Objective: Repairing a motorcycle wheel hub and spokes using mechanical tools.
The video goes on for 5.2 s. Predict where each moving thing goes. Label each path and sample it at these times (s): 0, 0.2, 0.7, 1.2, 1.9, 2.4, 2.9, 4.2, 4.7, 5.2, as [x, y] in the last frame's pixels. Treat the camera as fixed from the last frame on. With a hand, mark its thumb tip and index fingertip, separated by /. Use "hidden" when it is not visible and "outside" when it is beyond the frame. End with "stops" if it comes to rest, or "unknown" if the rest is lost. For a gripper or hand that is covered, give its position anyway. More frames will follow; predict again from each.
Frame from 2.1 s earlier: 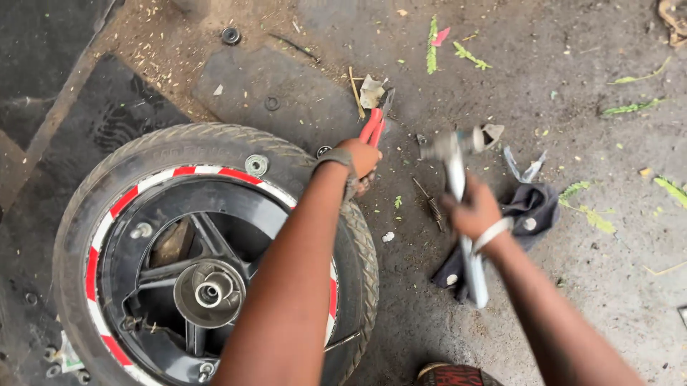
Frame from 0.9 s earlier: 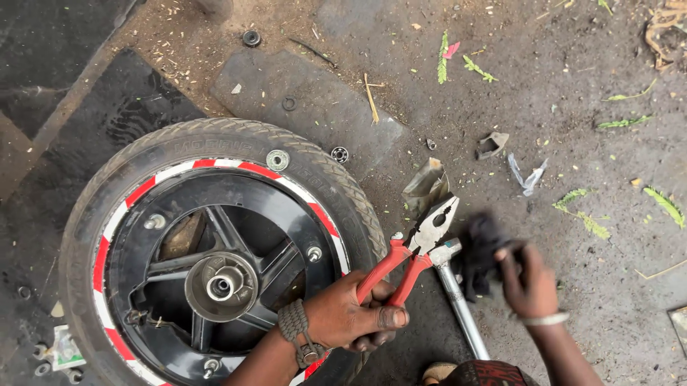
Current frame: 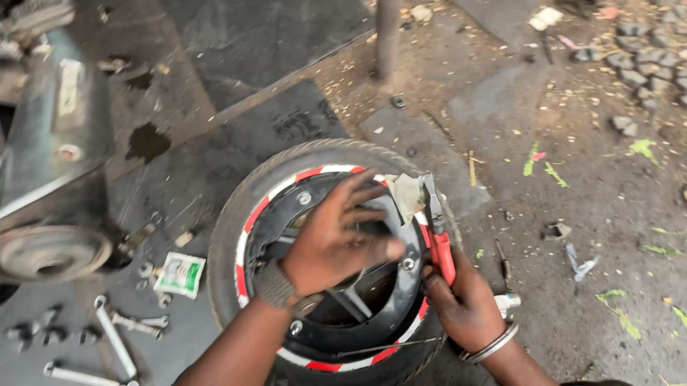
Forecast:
red-handled pliers: [438, 231] [420, 243] [419, 261] [415, 262] [418, 262] [417, 268] [412, 253] [418, 277] [421, 278] [426, 283]
crumpled thin metal sheet: [406, 195] [381, 211] [359, 213] [360, 214] [361, 212] [362, 216] [363, 205] [365, 230] [367, 230] [371, 229]
left hand: [399, 260]/[376, 187] [388, 208]/[386, 206] [360, 200]/[368, 205] [363, 203]/[370, 207] [359, 200]/[367, 206] [358, 201]/[371, 211] [366, 200]/[358, 213] [368, 228]/[348, 227] [374, 223]/[360, 226] [372, 229]/[362, 213]
right hand: [426, 272]/[425, 259] [415, 282]/[415, 273] [416, 304]/[412, 283] [411, 303]/[413, 276] [415, 305]/[413, 291] [419, 310]/[404, 294] [414, 285]/[425, 247] [431, 317]/[428, 272] [430, 317]/[427, 268] [434, 322]/[427, 286]

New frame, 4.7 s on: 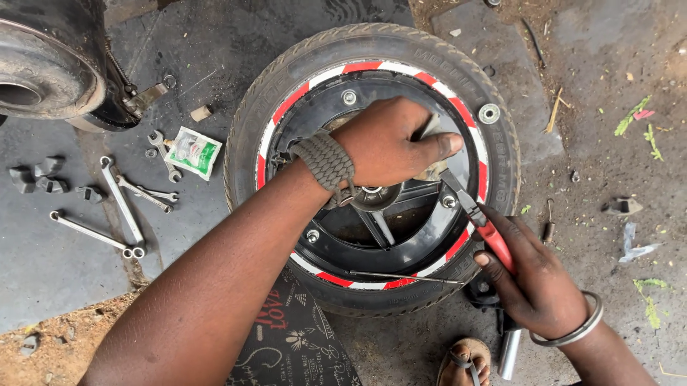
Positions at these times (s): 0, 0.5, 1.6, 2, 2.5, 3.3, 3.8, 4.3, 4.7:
red-handled pliers: [480, 220] [480, 225] [524, 221] [564, 211] [531, 194] [485, 204] [470, 180] [470, 174] [476, 171]
crumpled thin metal sheet: [433, 152] [434, 152] [371, 75] [386, 127] [533, 132] [552, 127] stops
tiny metal shim strip: hidden hidden hidden hidden hidden [444, 169] [461, 133] hidden hidden
left hand: [458, 143]/[433, 145] [450, 152]/[437, 129] [369, 83]/[375, 82] [398, 114]/[390, 130] [504, 117]/[486, 131] [440, 164]/[434, 165] [455, 138]/[450, 139] stops
right hand: [481, 262]/[490, 210] [480, 267]/[479, 229] [536, 264]/[536, 217] [553, 251]/[558, 220] [532, 238]/[535, 194] [498, 245]/[488, 198] [469, 221]/[458, 189] [456, 215]/[454, 186] [460, 211]/[460, 182]

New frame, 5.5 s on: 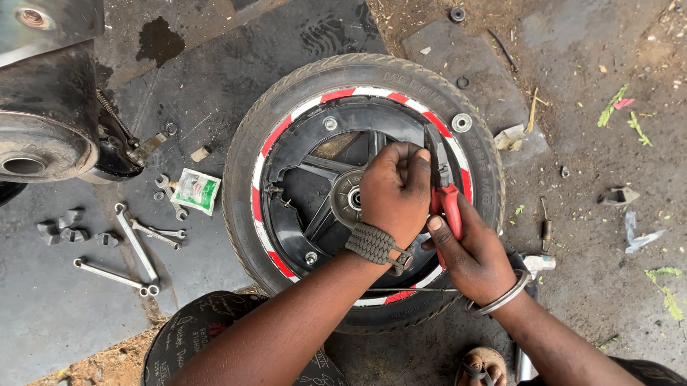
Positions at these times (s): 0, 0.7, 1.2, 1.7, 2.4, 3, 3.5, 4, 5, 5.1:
red-handled pliers: [444, 184] [444, 184] [443, 184] [446, 190] [453, 194] [455, 195] [460, 206] [459, 206] [454, 192] [450, 187]
left hand: [427, 154]/[425, 159] [424, 156]/[423, 160] [423, 155]/[421, 161] [429, 165]/[425, 170] [436, 169]/[430, 174] [432, 164]/[429, 166] [432, 159]/[432, 162] [433, 156]/[433, 161] [436, 163]/[435, 169] [438, 165]/[437, 171]
right hand: [433, 222]/[431, 198] [434, 220]/[426, 200] [430, 221]/[425, 196] [420, 232]/[421, 232] [420, 237]/[422, 231] [438, 224]/[431, 230] [440, 235]/[438, 223] [444, 235]/[429, 226] [444, 237]/[451, 218] [444, 238]/[454, 218]

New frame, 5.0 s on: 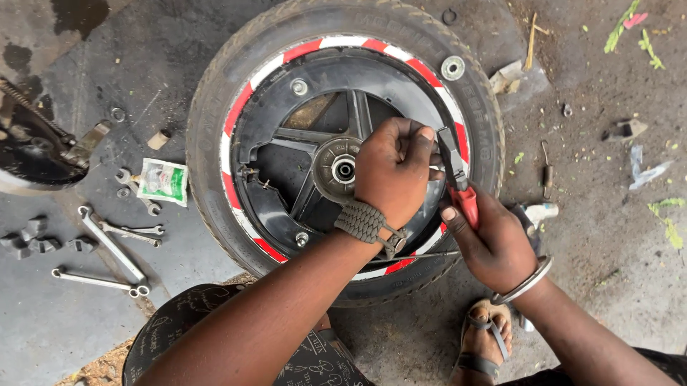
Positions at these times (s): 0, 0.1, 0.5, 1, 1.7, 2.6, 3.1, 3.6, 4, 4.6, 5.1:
red-handled pliers: [460, 184] [460, 186] [482, 220] [531, 228] [490, 272] stops
dark cloth rag: [522, 223] [522, 223] [522, 223] [522, 223] [522, 223] [470, 356] [358, 315] stops
silver sealed wheel bearing: [453, 68] [453, 68] [453, 68] [453, 68] [453, 68] [453, 68] [453, 68] [453, 68] [453, 68] [453, 68] [461, 82]
tiny metal shim strip: [438, 131] [439, 133] hidden hidden hidden hidden hidden hidden [379, 160] [412, 178] [441, 215]
left hand: [430, 133]/[430, 139] [433, 135]/[433, 141] [460, 149]/[454, 153] [458, 175]/[446, 173] [472, 181]/[460, 179] [442, 144]/[435, 144] [374, 126]/[371, 130] [349, 154]/[349, 155] [351, 154]/[359, 154] [391, 129]/[389, 120] [444, 90]/[471, 64]
right hand: [446, 215]/[452, 190] [447, 216]/[456, 191] [463, 247]/[469, 228] [511, 255]/[540, 240] [547, 262]/[546, 264] outside/[473, 373] [384, 287]/[388, 273] [440, 177]/[451, 175] [390, 164]/[392, 155] [418, 186]/[419, 185] [447, 222]/[450, 218]

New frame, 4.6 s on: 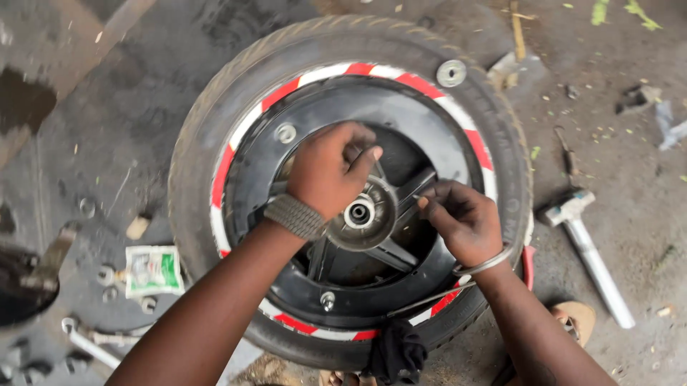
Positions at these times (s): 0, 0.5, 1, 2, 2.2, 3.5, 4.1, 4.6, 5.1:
silver sealed wheel bearing: [451, 73] [430, 82] [368, 197] [354, 228] stops
tiny metal shim strip: [415, 197] [455, 224] [426, 224] hidden hidden hidden hidden hidden hidden
left hand: [381, 155]/[374, 145] [421, 91]/[444, 57] [388, 206]/[369, 177] [351, 243]/[347, 213] [353, 244]/[347, 214] [355, 249]/[348, 220] [352, 246]/[346, 220] [353, 247]/[352, 217] [355, 243]/[350, 211]
right hand: [425, 205]/[424, 202] [464, 231]/[466, 225] [433, 230]/[433, 226] [374, 228]/[374, 226] [374, 228]/[376, 226] [370, 230]/[372, 231] [370, 237]/[373, 237] [371, 234]/[371, 236] [372, 232]/[374, 228]

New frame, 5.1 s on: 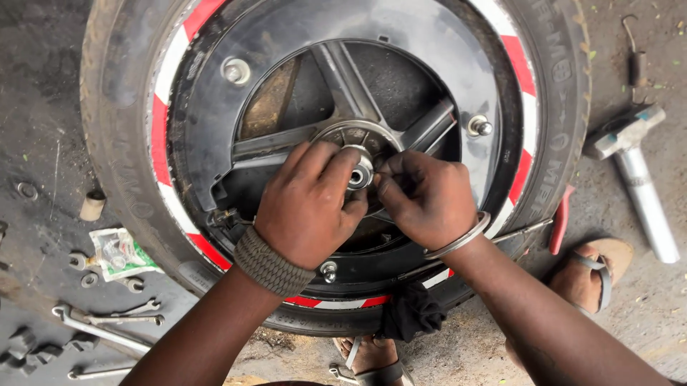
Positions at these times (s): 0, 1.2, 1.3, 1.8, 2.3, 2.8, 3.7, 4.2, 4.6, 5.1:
silver sealed wheel bearing: [357, 175] [353, 170] [351, 173] [347, 175] [348, 176] [347, 181] [337, 179] [347, 178] [352, 183] [362, 184]
left hand: [359, 195]/[354, 154] [352, 188]/[348, 145] [349, 188]/[346, 147] [348, 190]/[345, 154] [348, 191]/[346, 156] [344, 191]/[347, 158] [340, 174]/[302, 141] [341, 185]/[296, 144] [355, 201]/[286, 120] [363, 201]/[316, 134]
right hand: [383, 180]/[385, 173] [374, 173]/[376, 167] [376, 175]/[376, 168] [378, 178]/[377, 171] [372, 175]/[374, 170] [356, 201]/[346, 169] [349, 202]/[332, 180] [351, 177]/[350, 154] [363, 172]/[341, 99] [365, 183]/[333, 122]

